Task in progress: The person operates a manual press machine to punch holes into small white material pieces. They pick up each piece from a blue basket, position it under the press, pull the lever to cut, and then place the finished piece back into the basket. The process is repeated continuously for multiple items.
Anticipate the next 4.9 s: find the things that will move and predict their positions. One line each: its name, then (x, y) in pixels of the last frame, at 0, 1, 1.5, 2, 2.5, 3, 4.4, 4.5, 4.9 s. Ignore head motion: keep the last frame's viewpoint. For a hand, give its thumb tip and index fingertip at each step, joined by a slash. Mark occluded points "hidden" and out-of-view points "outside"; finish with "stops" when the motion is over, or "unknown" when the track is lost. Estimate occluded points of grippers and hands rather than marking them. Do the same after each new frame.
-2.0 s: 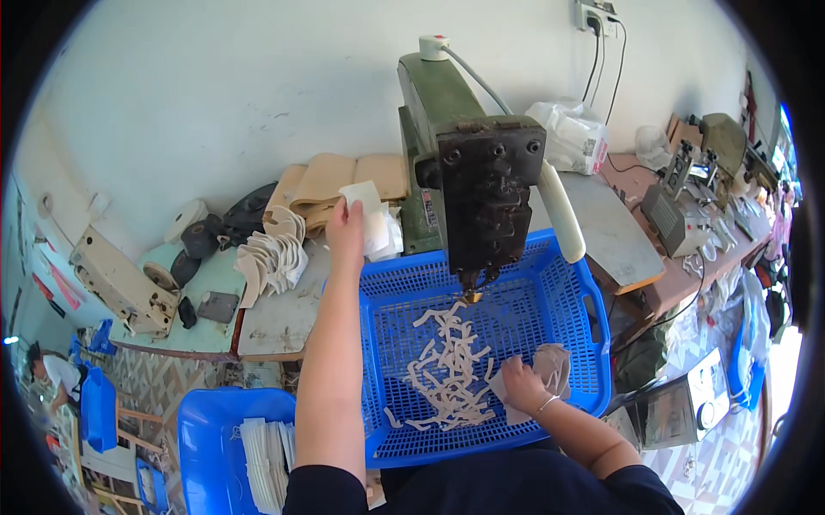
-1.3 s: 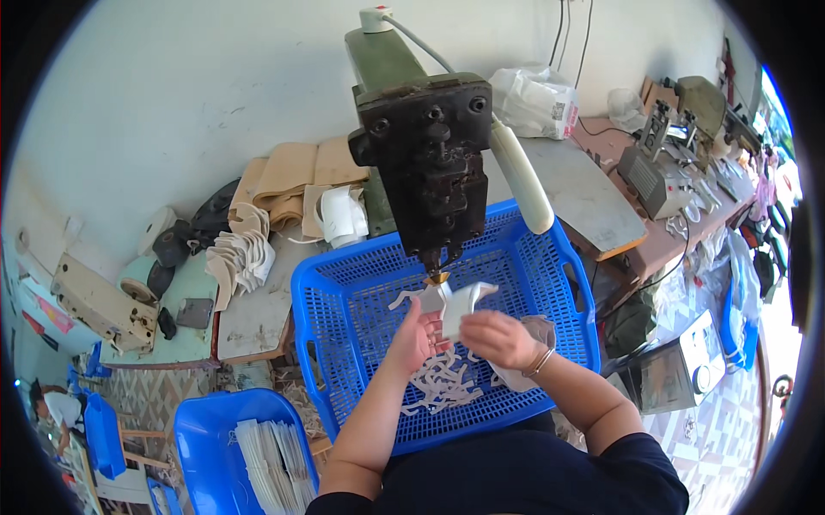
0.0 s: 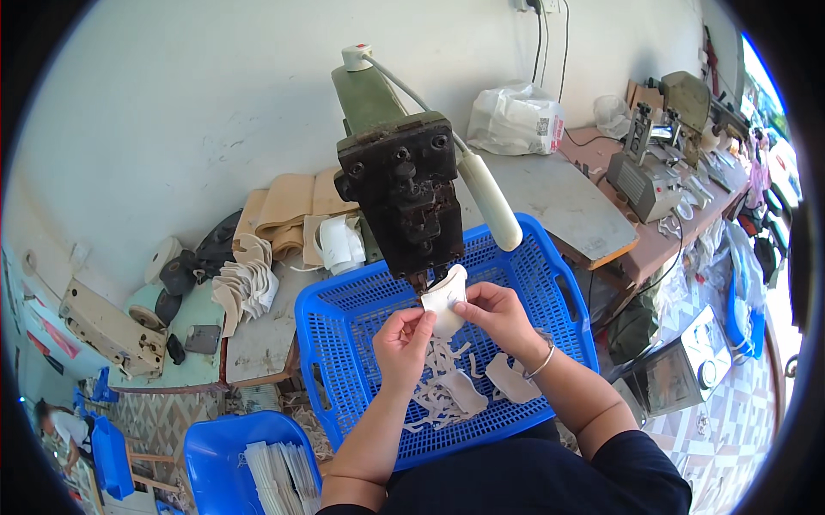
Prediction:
white curved fabric piece: (445, 304) (425, 326) (437, 323) (440, 322) (443, 314) (450, 303) (421, 312) stops
left hand: (430, 315)/(427, 312) (411, 313)/(406, 310) (426, 309)/(425, 309) (423, 308)/(425, 310) (426, 313)/(429, 312) (433, 314)/(436, 312) (421, 307)/(407, 306) (419, 307)/(405, 306) (424, 312)/(409, 313)
right hand: (456, 307)/(456, 305) (432, 325)/(435, 322) (449, 326)/(448, 314) (453, 326)/(452, 312) (458, 309)/(455, 297) (459, 296)/(450, 279) (428, 319)/(421, 316) (426, 320)/(419, 317) (433, 321)/(431, 321)

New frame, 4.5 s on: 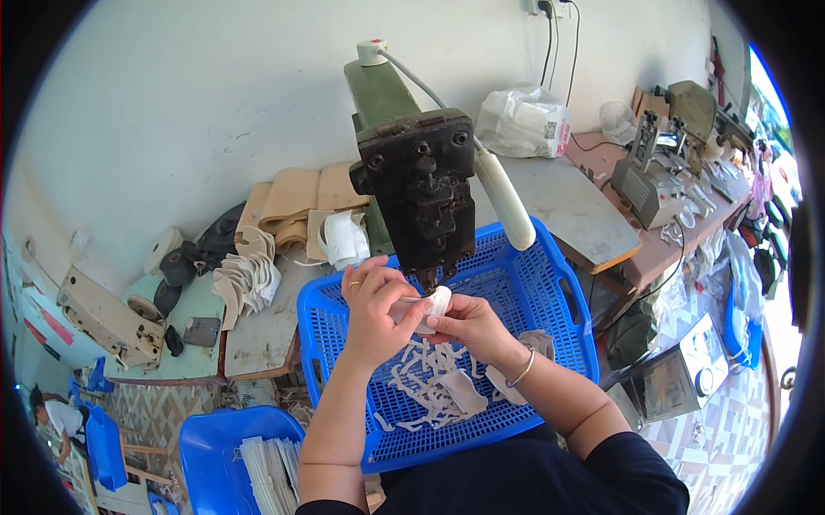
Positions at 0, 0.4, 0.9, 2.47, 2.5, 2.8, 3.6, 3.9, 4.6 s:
white curved fabric piece: (429, 309) (431, 312) (441, 313) (448, 306) (446, 308) (433, 316) (342, 237) stops
white curved fabric piece: (464, 393) (464, 393) (464, 393) (464, 393) (464, 393) (464, 393) (460, 389) (455, 343) (457, 339)
left hand: (425, 305)/(411, 303) (430, 310)/(414, 310) (429, 313)/(417, 319) (437, 312)/(436, 315) (434, 312)/(433, 316) (417, 320)/(417, 320) (319, 225)/(316, 222) (436, 338)/(443, 328) (447, 350)/(440, 326)
right hand: (431, 318)/(424, 315) (438, 319)/(436, 320) (445, 326)/(447, 329) (463, 293)/(460, 295) (460, 295)/(459, 296) (444, 303)/(443, 305) (456, 363)/(459, 360) (458, 329)/(454, 321) (465, 352)/(454, 343)

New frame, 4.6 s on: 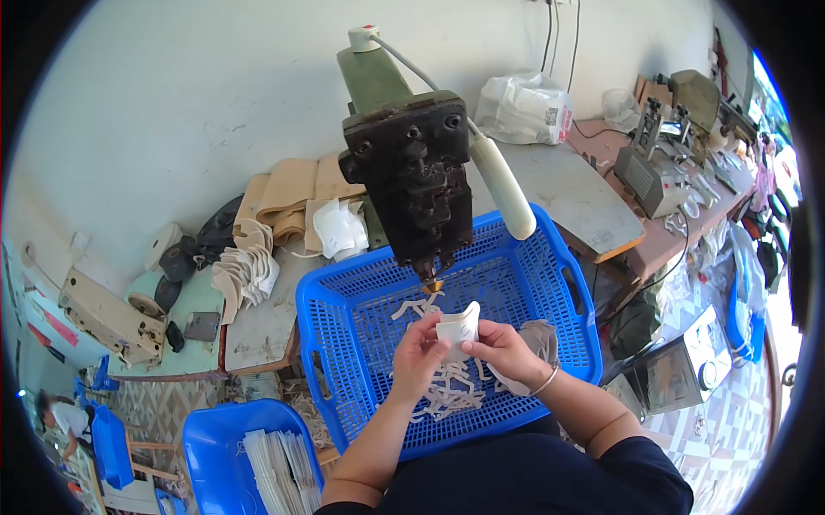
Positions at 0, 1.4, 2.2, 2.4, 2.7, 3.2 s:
white curved fabric piece: (458, 330) (419, 310) (443, 311) (441, 309) (442, 302) (454, 300)
left hand: (447, 341)/(440, 316) (398, 301)/(402, 305) (424, 297)/(422, 300) (422, 299)/(421, 302) (423, 301)/(423, 303) (430, 301)/(433, 301)
right hand: (465, 343)/(455, 333) (433, 315)/(428, 316) (451, 313)/(451, 307) (450, 312)/(452, 304) (457, 309)/(456, 297) (465, 305)/(466, 293)

